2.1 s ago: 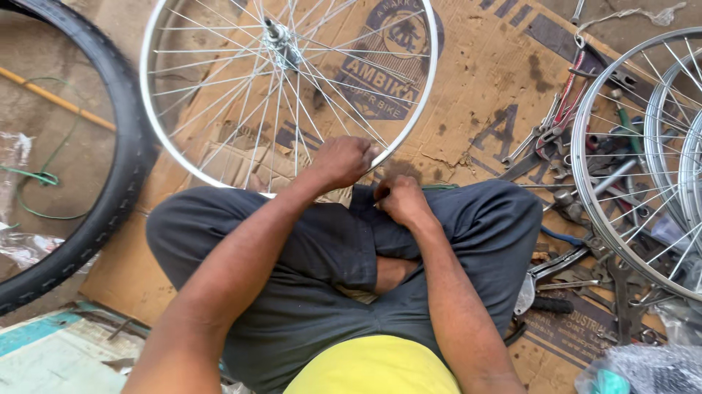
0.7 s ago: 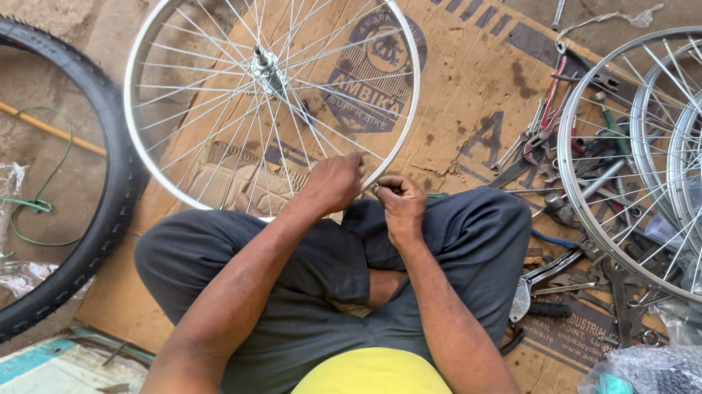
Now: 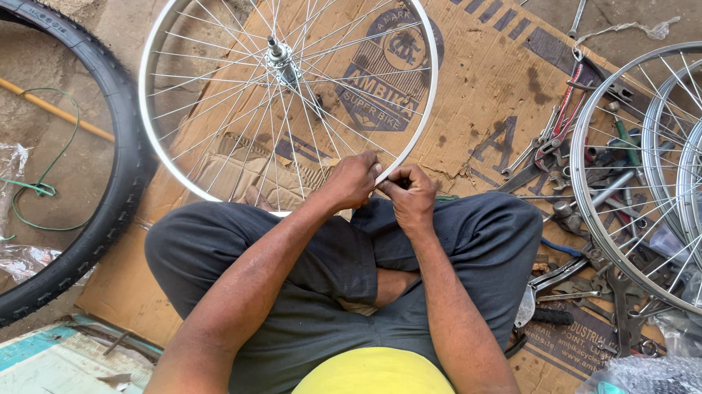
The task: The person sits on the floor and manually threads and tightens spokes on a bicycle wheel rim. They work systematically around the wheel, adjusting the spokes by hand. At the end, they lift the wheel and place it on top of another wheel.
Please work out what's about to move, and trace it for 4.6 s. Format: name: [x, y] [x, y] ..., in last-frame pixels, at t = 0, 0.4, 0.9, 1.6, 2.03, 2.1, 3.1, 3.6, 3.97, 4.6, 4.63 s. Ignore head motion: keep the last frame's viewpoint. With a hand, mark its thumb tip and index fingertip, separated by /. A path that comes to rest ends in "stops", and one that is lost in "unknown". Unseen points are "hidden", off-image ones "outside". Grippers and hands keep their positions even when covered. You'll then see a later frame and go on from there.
right hand: [381, 181]/[391, 179] [380, 180]/[389, 175] [383, 177]/[386, 175] [384, 175]/[386, 172] [382, 177]/[385, 174] [383, 176]/[386, 172] [385, 175]/[391, 169] [404, 174]/[391, 168] [385, 175]/[385, 167] stops

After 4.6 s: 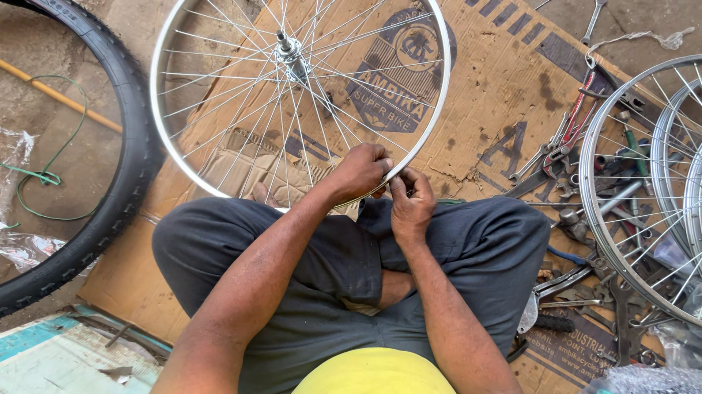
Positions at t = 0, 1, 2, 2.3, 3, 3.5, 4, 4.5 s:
silver spoked bicycle wheel: [295, 63] [297, 59] [298, 64] [295, 65] [300, 63] [296, 59] [298, 69] [321, 78]
left hand: [391, 160]/[390, 171] [395, 158]/[394, 166] [392, 165]/[385, 169] [393, 162]/[383, 167] [388, 158]/[381, 165] [392, 164]/[386, 171] [378, 194]/[371, 196] [367, 200]/[355, 204]
right hand: [394, 178]/[399, 172] [395, 178]/[396, 174] [393, 181]/[394, 179] [389, 182]/[393, 177] [387, 177]/[392, 173] [387, 184]/[391, 176] [451, 164]/[447, 158] [448, 153]/[447, 147]

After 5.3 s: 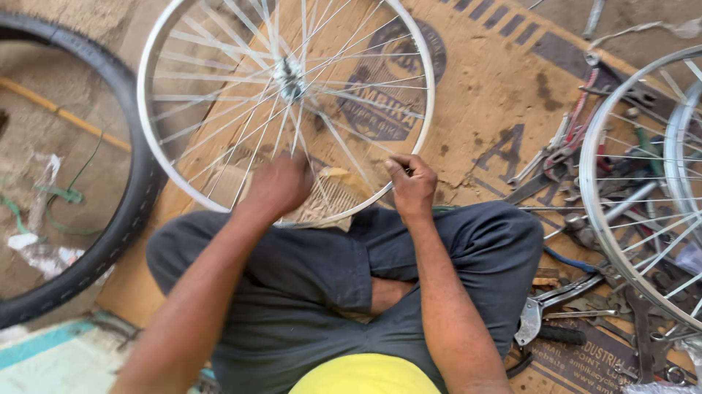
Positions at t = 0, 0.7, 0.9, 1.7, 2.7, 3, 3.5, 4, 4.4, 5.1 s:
left hand: [311, 171]/[304, 170] [319, 80]/[315, 110] [315, 98]/[314, 106] [338, 164]/[334, 170] [365, 165]/[357, 167] [364, 163]/[356, 163] [363, 168]/[343, 162] [368, 166]/[360, 174] [363, 182]/[362, 180] [367, 178]/[363, 180]
right hand: [388, 161]/[390, 157] [389, 162]/[390, 161] [403, 159]/[403, 159] [415, 149]/[414, 146] [364, 189]/[370, 189] [369, 185]/[379, 183] [365, 187]/[373, 183] [369, 188]/[371, 182] [373, 190]/[376, 184] [422, 159]/[417, 155]

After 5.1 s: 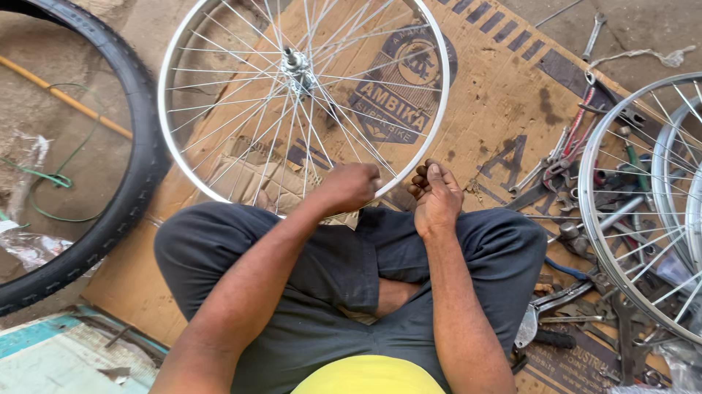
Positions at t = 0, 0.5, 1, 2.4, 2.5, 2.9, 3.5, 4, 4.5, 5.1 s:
left hand: [380, 181]/[374, 183] [374, 199]/[357, 204] [377, 166]/[377, 160] [391, 168]/[388, 174] [392, 166]/[391, 172] [393, 165]/[390, 171] [391, 165]/[389, 173] [392, 168]/[391, 179] [392, 172]/[385, 178] [382, 191]/[377, 191]
right hand: [434, 166]/[429, 163] [417, 181]/[419, 179] [401, 189]/[401, 182] [395, 182]/[398, 180] [395, 182]/[397, 180] [394, 183]/[397, 180] [392, 179]/[398, 174] [393, 183]/[394, 181] [394, 187]/[394, 183] [439, 161]/[437, 152]

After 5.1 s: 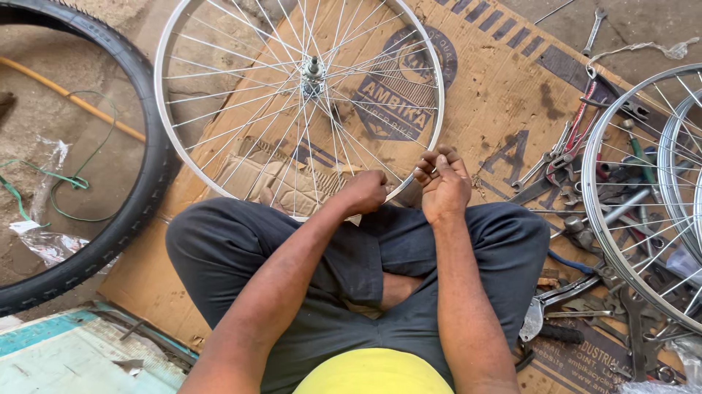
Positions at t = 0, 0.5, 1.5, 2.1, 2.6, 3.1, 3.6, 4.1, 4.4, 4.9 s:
silver spoked bicycle wheel: [307, 83] [303, 83] [303, 78] [310, 58] [307, 61] [315, 60] [311, 55] stops
left hand: [388, 189]/[382, 189] [384, 191]/[371, 193] [332, 119]/[322, 117] [339, 45]/[342, 72] [329, 92]/[337, 97] [378, 162]/[375, 164] [389, 144]/[385, 145] [392, 141]/[384, 145] stops
right hand: [443, 157]/[442, 148] [425, 153]/[429, 150] [423, 158]/[424, 161] [415, 155]/[415, 156] [408, 153]/[407, 154] [414, 153]/[413, 154] [399, 165]/[403, 160] [394, 167]/[401, 165] stops

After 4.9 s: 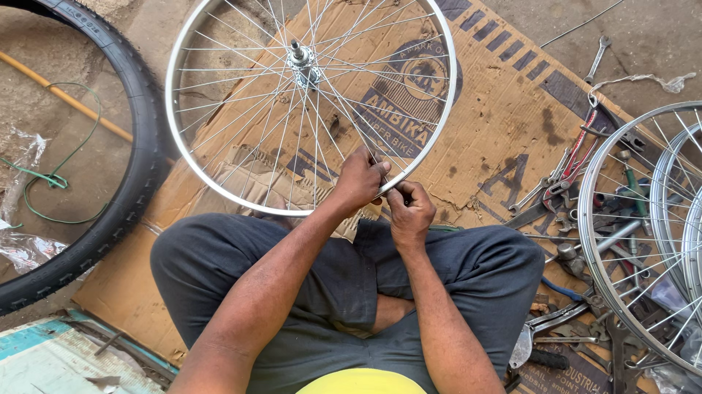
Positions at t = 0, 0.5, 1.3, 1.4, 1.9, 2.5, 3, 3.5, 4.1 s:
left hand: [388, 161]/[380, 164] [390, 176]/[383, 168] [389, 179]/[381, 181] [387, 184]/[382, 184] [385, 179]/[374, 184] [374, 186]/[361, 192] [386, 175]/[381, 172] [393, 168]/[388, 177] [395, 165]/[389, 176]
right hand: [391, 189]/[393, 188] [390, 190]/[394, 186] [389, 196]/[391, 193] [390, 195]/[391, 193] [415, 188]/[415, 183] [430, 175]/[431, 172] [401, 184]/[405, 178] [394, 186]/[398, 186] [391, 183]/[397, 183]

